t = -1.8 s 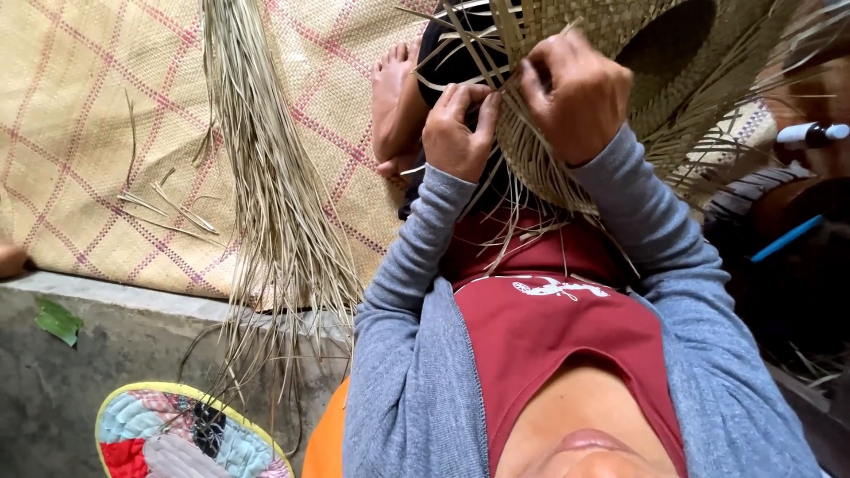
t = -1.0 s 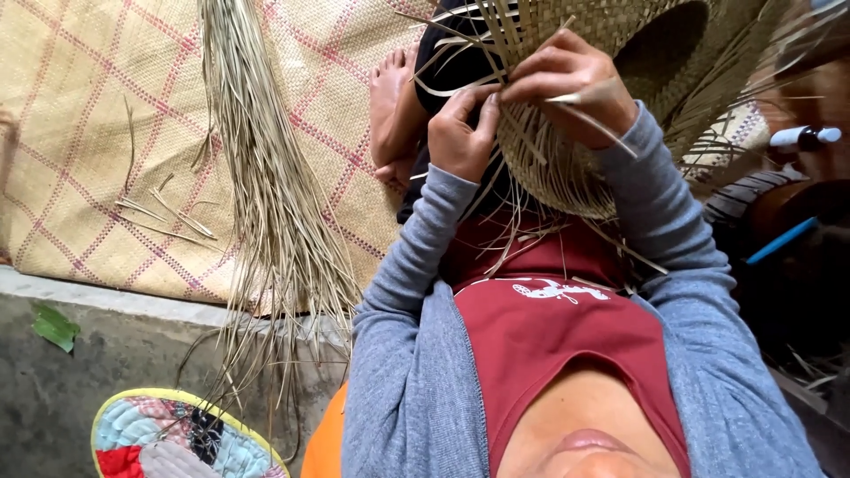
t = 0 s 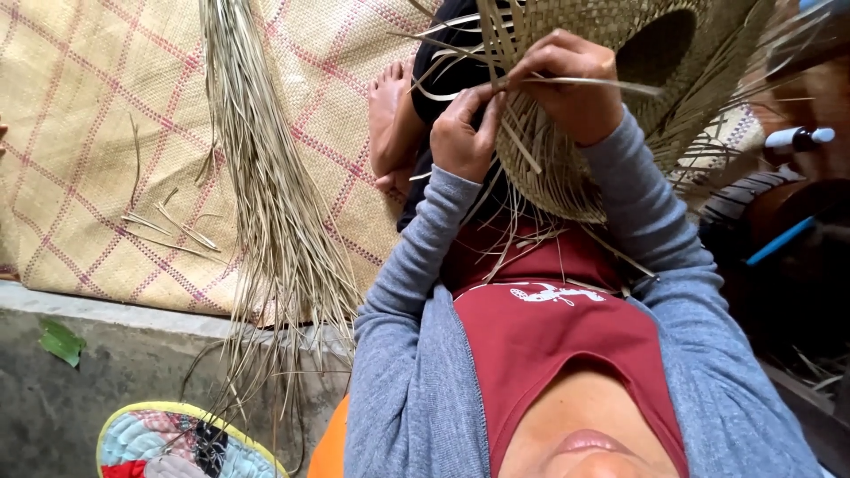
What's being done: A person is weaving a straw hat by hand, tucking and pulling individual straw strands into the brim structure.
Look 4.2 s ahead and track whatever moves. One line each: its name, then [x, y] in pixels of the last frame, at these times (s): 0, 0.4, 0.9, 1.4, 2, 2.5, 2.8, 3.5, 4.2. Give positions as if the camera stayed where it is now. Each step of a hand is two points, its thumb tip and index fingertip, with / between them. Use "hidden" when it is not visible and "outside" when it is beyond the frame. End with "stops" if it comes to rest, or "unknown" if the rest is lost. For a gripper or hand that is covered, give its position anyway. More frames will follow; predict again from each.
left hand: [503, 101]/[499, 91] [504, 102]/[501, 88] [508, 108]/[496, 89] [508, 105]/[496, 87] [485, 119]/[489, 106] [460, 114]/[460, 80] [480, 106]/[480, 98] [490, 107]/[490, 93] [500, 98]/[498, 78]
right hand: [505, 82]/[514, 75] [512, 95]/[520, 92] [519, 104]/[519, 71] [519, 100]/[524, 91] [509, 106]/[511, 105] [498, 109]/[510, 97] [504, 101]/[507, 94] [518, 93]/[504, 75] [505, 71]/[511, 71]

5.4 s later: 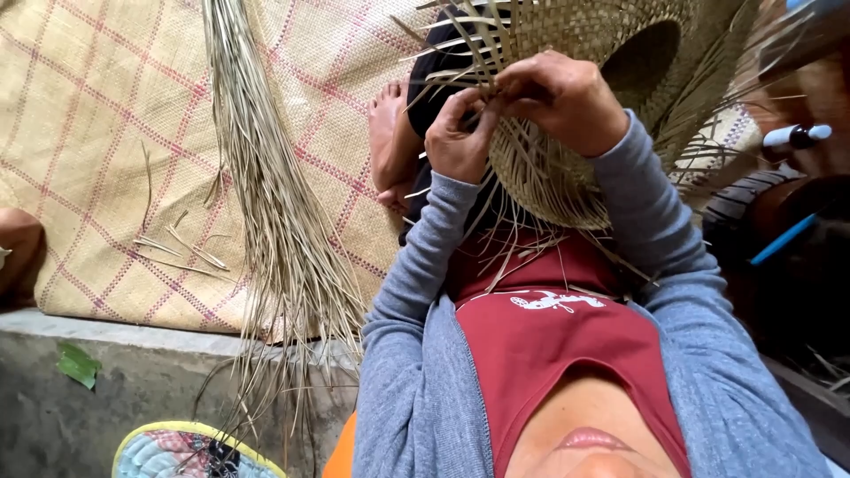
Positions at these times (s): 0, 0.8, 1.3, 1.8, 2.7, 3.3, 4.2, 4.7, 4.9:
left hand: [498, 107]/[486, 91] [377, 78]/[366, 63] [464, 83]/[465, 82] [488, 101]/[486, 107] [484, 106]/[484, 96] [486, 101]/[487, 90] [493, 100]/[497, 81] [500, 88]/[498, 80] [506, 91]/[501, 75]
right hand: [505, 112]/[502, 79] [502, 103]/[506, 100] [509, 111]/[503, 109] [499, 113]/[518, 107] [510, 94]/[499, 85] [503, 109]/[505, 102] [503, 86]/[519, 73] [507, 72]/[517, 69] [511, 63]/[522, 56]

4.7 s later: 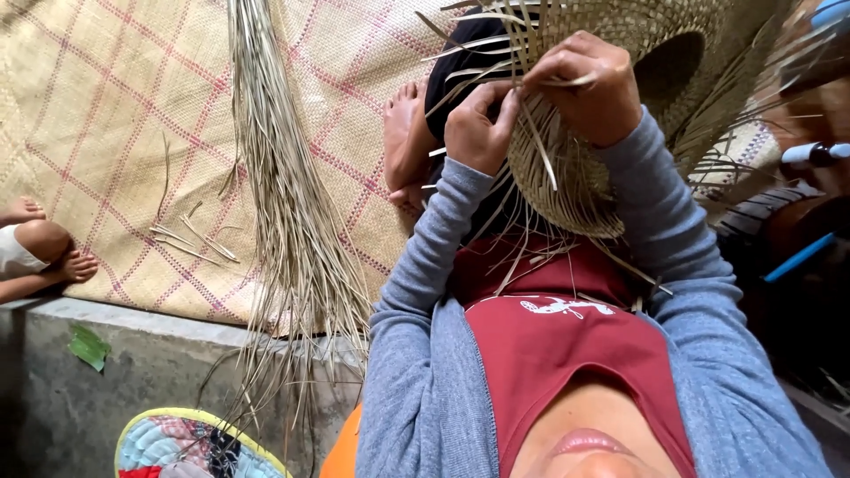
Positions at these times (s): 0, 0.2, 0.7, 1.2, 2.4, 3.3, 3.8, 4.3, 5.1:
left hand: [516, 95]/[514, 86] [521, 97]/[517, 82] [516, 87]/[512, 83] [520, 94]/[514, 82] [556, 164]/[560, 154] [498, 91]/[498, 95] [498, 96]/[503, 91] [506, 100]/[504, 98] [501, 98]/[502, 78]
right hand: [524, 79]/[534, 76] [528, 70]/[539, 64] [533, 103]/[532, 94] [529, 102]/[534, 68] [524, 101]/[523, 93] [510, 110]/[531, 108] [523, 89]/[530, 86] [560, 46]/[572, 60] [518, 82]/[513, 65]

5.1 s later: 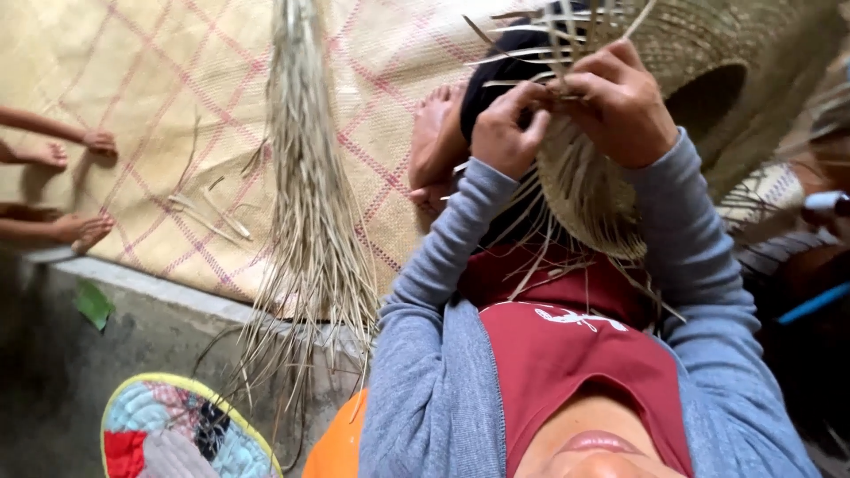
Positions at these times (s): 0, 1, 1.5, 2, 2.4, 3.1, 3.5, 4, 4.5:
woven straw hat: [677, 106] [678, 103] [681, 111] [688, 111] [689, 108] [685, 108] [685, 126] [676, 133] [676, 135]
left hand: [542, 114]/[546, 94] [557, 91]/[555, 80] [570, 98]/[565, 85] [560, 98]/[554, 98] [560, 109]/[554, 107] [526, 165]/[518, 177] [532, 152]/[525, 162] [534, 173]/[533, 159] [514, 149]/[513, 144]
right hand: [563, 100]/[561, 83] [570, 94]/[570, 94] [578, 73]/[588, 71] [577, 118]/[573, 114] [543, 148]/[556, 124] [536, 228]/[524, 203] [533, 153]/[536, 149] [547, 166]/[546, 158] [558, 164]/[542, 145]

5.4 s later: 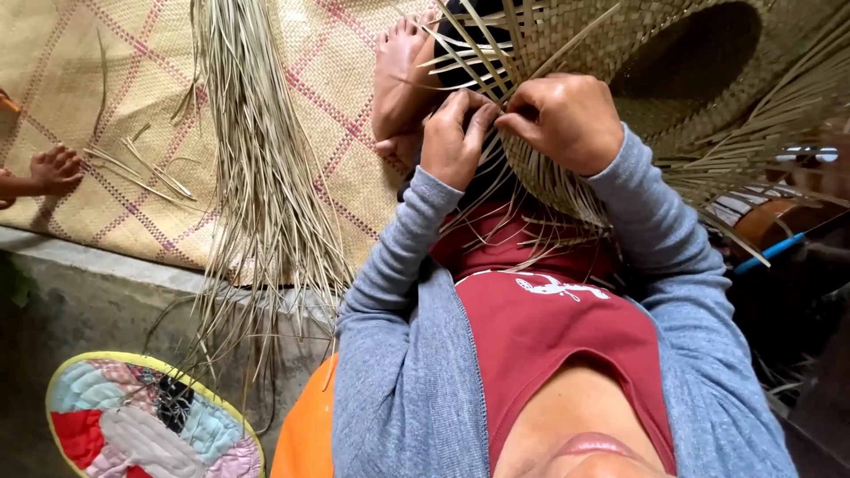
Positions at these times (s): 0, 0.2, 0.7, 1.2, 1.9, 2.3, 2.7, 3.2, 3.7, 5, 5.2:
left hand: [491, 110]/[488, 112] [490, 112]/[492, 104] [497, 112]/[496, 105] [496, 112]/[493, 110] [498, 107]/[506, 91] [504, 106]/[503, 76] [513, 95]/[508, 81] [513, 102]/[507, 81] [516, 94]/[505, 79] [495, 91]/[494, 85] [497, 91]/[503, 75]
right hand: [507, 119]/[524, 111] [516, 105]/[523, 96] [512, 101]/[520, 91] outside/[621, 3] [525, 107]/[516, 106] [512, 81]/[520, 57] [531, 93]/[523, 102] [527, 79]/[532, 70] [525, 102]/[530, 86] [504, 107]/[521, 97] [513, 95]/[524, 86]

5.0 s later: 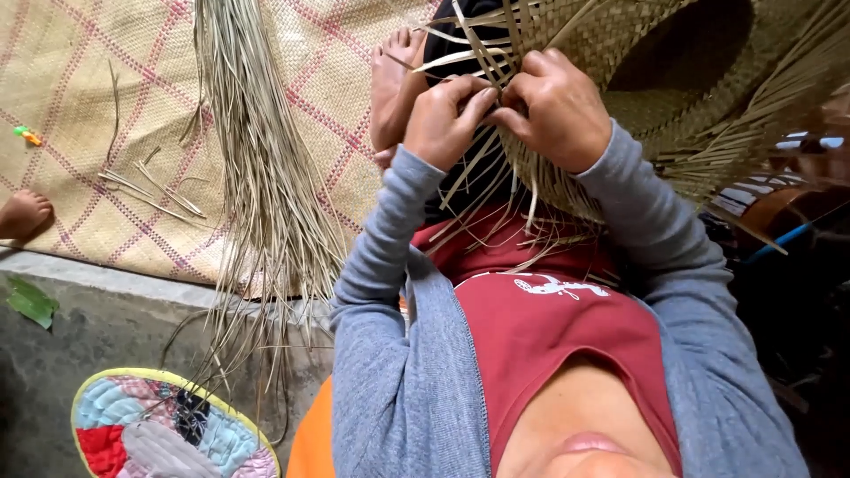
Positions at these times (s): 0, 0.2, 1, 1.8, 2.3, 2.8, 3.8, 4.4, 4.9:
woven straw hat: [664, 64] [665, 64] [667, 65] [669, 60] [669, 62] [673, 62] [666, 67] [678, 60] [682, 71]
left hand: [489, 97]/[488, 90] [491, 96]/[497, 81] [494, 99]/[490, 97] [500, 93]/[501, 82] [507, 99]/[503, 76] [501, 100]/[502, 78] [516, 90]/[500, 72] [506, 84]/[499, 81] [501, 67]/[504, 75]
right hand: [499, 112]/[515, 102] [507, 100]/[517, 91] [547, 43]/[554, 49] [527, 94]/[515, 95] [514, 64]/[516, 42] [512, 85]/[519, 73] [550, 110]/[527, 106] [526, 89]/[531, 83] [529, 98]/[531, 98]

